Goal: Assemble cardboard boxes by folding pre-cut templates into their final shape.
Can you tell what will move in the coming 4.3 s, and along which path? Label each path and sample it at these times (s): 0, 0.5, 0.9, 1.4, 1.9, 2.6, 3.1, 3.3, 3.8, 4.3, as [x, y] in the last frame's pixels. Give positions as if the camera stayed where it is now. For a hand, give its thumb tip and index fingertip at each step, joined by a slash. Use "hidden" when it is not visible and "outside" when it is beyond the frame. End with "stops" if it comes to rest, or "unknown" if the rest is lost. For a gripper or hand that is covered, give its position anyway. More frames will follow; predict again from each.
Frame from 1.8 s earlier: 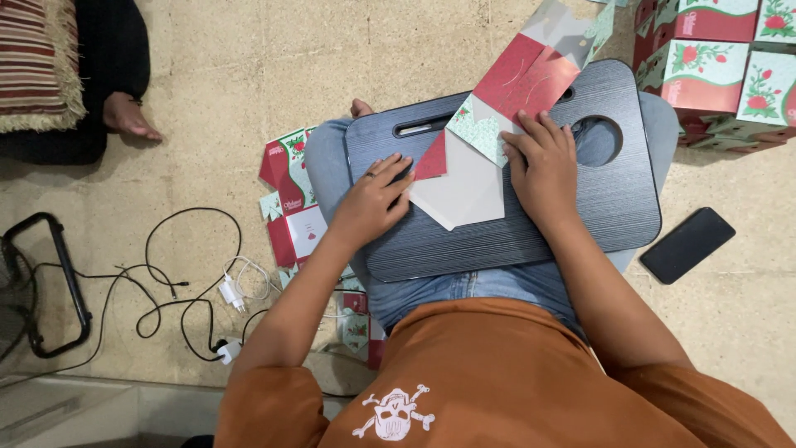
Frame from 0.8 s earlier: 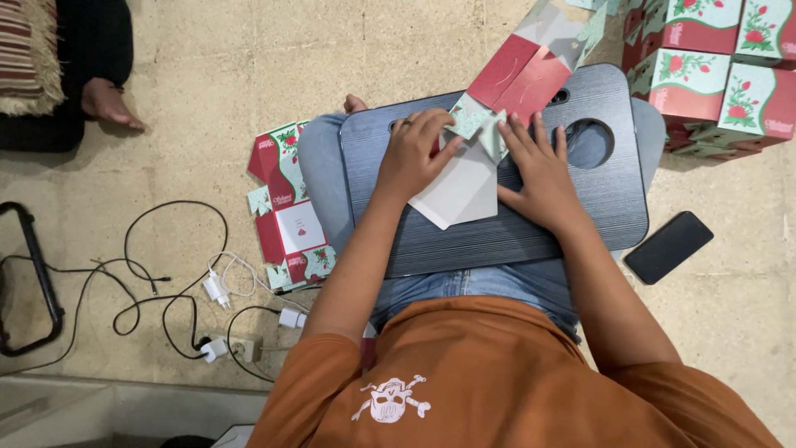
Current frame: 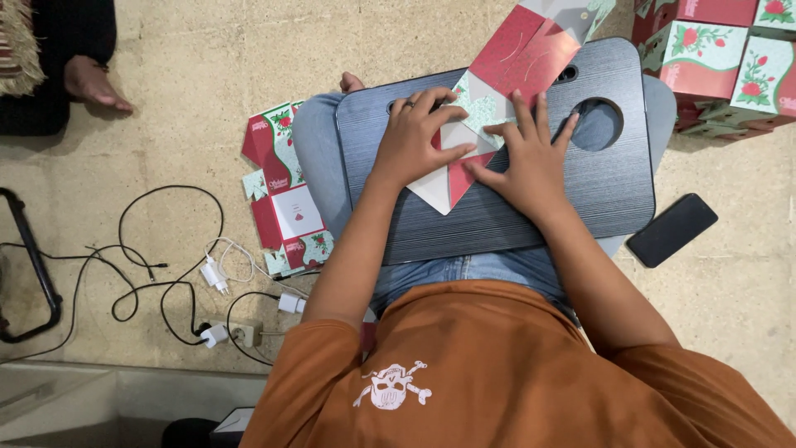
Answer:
red and mint floral cardboard box template: [500, 97] [503, 82] [498, 76] [499, 77] [497, 79] [494, 77] [411, 127] [413, 174] [433, 171] [433, 173]
left hand: [472, 150]/[465, 117] [466, 191]/[447, 119] [470, 190]/[437, 113] [462, 191]/[437, 113] [464, 181]/[436, 113] [460, 200]/[434, 123] [483, 210]/[473, 163] [504, 183]/[498, 153] [536, 163]/[528, 107] [536, 161]/[517, 112]
right hand: [470, 166]/[489, 131] [482, 141]/[488, 127] [457, 178]/[485, 123] [482, 133]/[485, 122] [463, 154]/[486, 122] [467, 148]/[485, 120] [465, 124]/[472, 110] [472, 99]/[469, 84] [552, 120]/[546, 107] [542, 109]/[538, 105]

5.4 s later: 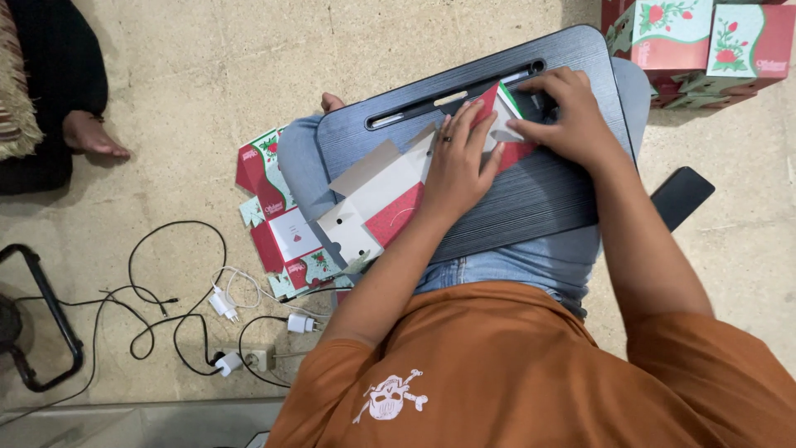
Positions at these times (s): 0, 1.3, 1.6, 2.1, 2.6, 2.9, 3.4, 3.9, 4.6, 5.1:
red and mint floral cardboard box template: [417, 180] [469, 108] [474, 94] [476, 98] [477, 92] [478, 84] [479, 89] [483, 91] [477, 85] [473, 73]
left hand: [501, 146]/[495, 114] [418, 160]/[428, 151] [436, 148]/[443, 140] [466, 206]/[479, 207] [421, 137]/[401, 115] [430, 134]/[408, 111] [449, 141]/[438, 115] [453, 150]/[451, 126] [469, 159]/[456, 123] [454, 176]/[446, 164]
right hand: [510, 126]/[519, 89] [589, 78]/[589, 66] [532, 107]/[536, 85] [507, 117]/[523, 79] [508, 118]/[526, 75] [514, 108]/[526, 82] [516, 111]/[515, 88] [500, 127]/[503, 94] [467, 156]/[460, 128] [468, 144]/[474, 114]

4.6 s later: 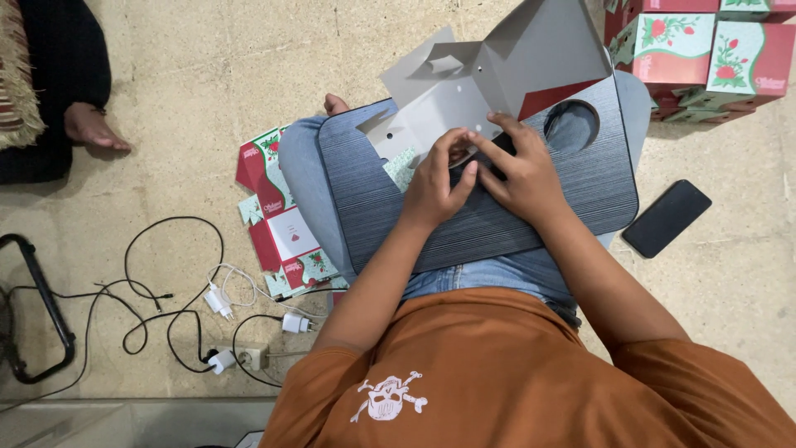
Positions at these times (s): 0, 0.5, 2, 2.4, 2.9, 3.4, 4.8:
red and mint floral cardboard box template: [488, 90] [484, 78] [497, 77] [497, 76] [498, 71] [446, 102] [428, 101]
left hand: [477, 163]/[465, 127] [461, 180]/[453, 167] [448, 150]/[463, 140] [470, 156]/[484, 131] [433, 169]/[428, 149] [400, 155]/[413, 134] [405, 135]/[358, 130]
right hand: [474, 160]/[469, 132] [475, 148]/[483, 118] [507, 127]/[485, 126] [495, 139]/[484, 131] [468, 158]/[490, 130] [546, 120]/[522, 138] [490, 147]/[485, 140]

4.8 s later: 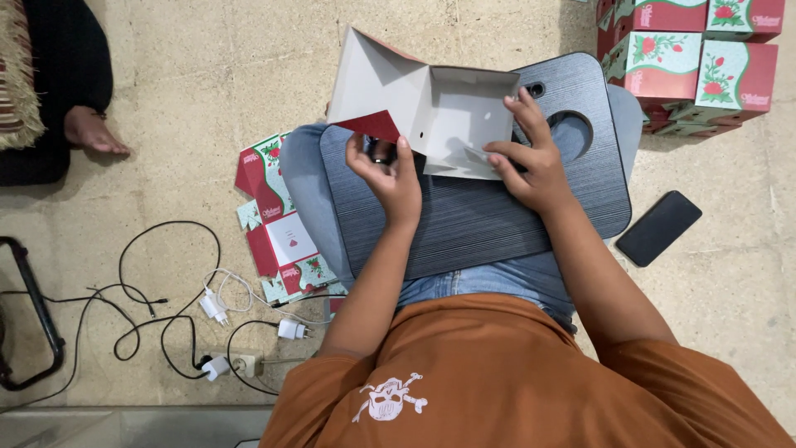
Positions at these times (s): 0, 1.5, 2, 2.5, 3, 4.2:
red and mint floral cardboard box template: [429, 109] [430, 98] [412, 96] [421, 92] [449, 85] [434, 90]
left hand: [405, 142]/[359, 137] [439, 151]/[432, 148] [443, 152]/[426, 156] [443, 166]/[426, 167] [430, 182]/[451, 148] [445, 153]/[440, 153]
right hand: [489, 155]/[484, 148] [524, 135]/[523, 152] [478, 166]/[482, 135] [501, 135]/[503, 133] [520, 122]/[516, 123] [462, 170]/[489, 148]

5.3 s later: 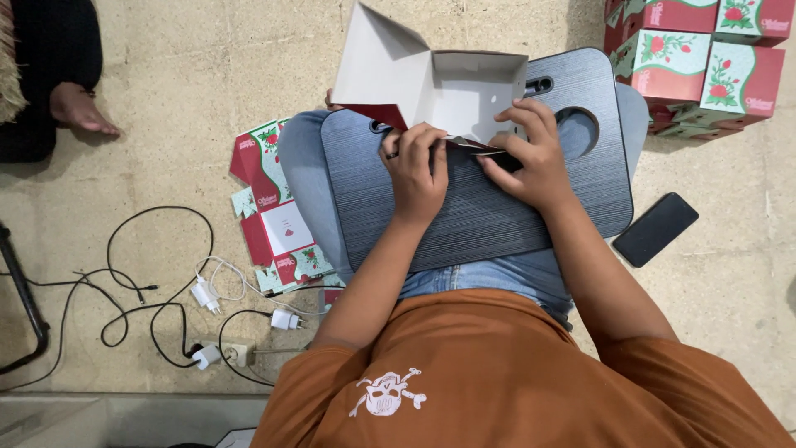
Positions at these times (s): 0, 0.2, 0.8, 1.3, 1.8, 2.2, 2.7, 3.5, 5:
red and mint floral cardboard box template: [435, 87] [436, 87] [455, 81] [447, 83] [461, 81] [477, 87] [487, 90] [450, 112] [474, 122]
left hand: [441, 140]/[445, 136] [446, 142]/[451, 135] [457, 148]/[476, 128] [443, 142]/[461, 121] [457, 146]/[469, 126] [455, 142]/[471, 125] [461, 145]/[476, 131] [417, 146]/[428, 141] [426, 96]/[417, 62]
right hand: [477, 153]/[492, 145] [477, 156]/[491, 145] [492, 138]/[489, 135] [510, 134]/[518, 140] [497, 137]/[490, 132] [499, 142]/[491, 132] [493, 145]/[484, 142] [521, 131]/[512, 114] [503, 92]/[518, 52]

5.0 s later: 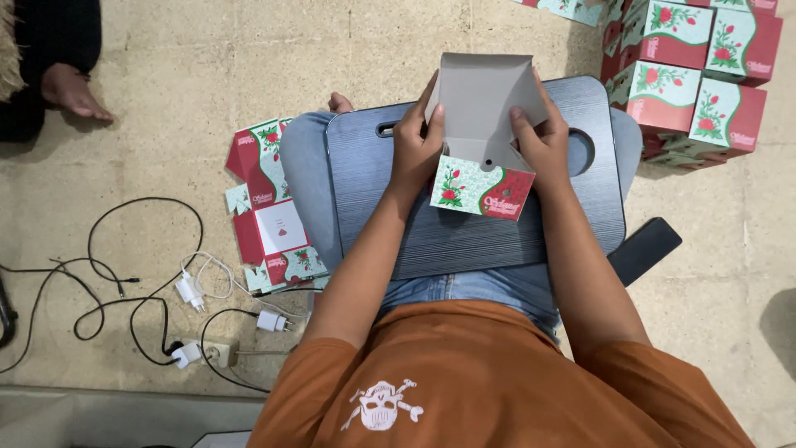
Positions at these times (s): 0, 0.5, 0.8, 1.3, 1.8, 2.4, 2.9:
red and mint floral cardboard box template: [485, 137] [492, 142] [502, 147] [519, 133] [518, 105] [485, 103] [486, 102]
left hand: [440, 109]/[434, 74] [445, 114]/[444, 83] [465, 132]/[454, 84] [458, 181]/[441, 112] [495, 162]/[495, 126] [485, 169]/[440, 98] [477, 156]/[461, 96]
right hand: [515, 110]/[532, 74] [525, 108]/[541, 77] [531, 108]/[546, 75] [565, 105]/[594, 83] [554, 107]/[585, 83] [515, 127]/[533, 87] [510, 160]/[513, 105]

